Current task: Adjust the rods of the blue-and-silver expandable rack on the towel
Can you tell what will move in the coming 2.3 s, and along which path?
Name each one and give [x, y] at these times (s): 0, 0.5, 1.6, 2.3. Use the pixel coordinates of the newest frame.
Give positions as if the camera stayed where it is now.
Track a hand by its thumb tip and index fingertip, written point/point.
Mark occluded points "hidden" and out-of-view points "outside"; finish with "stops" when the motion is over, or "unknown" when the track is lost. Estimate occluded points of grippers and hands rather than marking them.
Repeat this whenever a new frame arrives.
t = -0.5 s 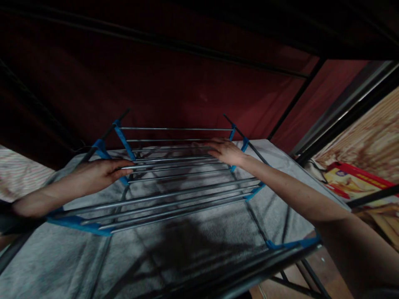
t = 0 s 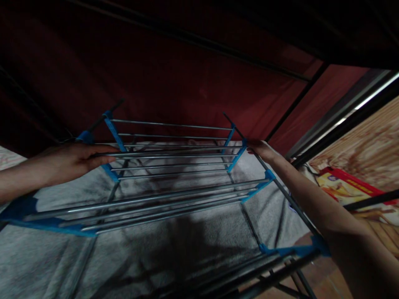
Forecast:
right hand: [246, 144]/[245, 145] [245, 144]/[243, 145] [245, 144]/[242, 144] [206, 155]/[201, 149]

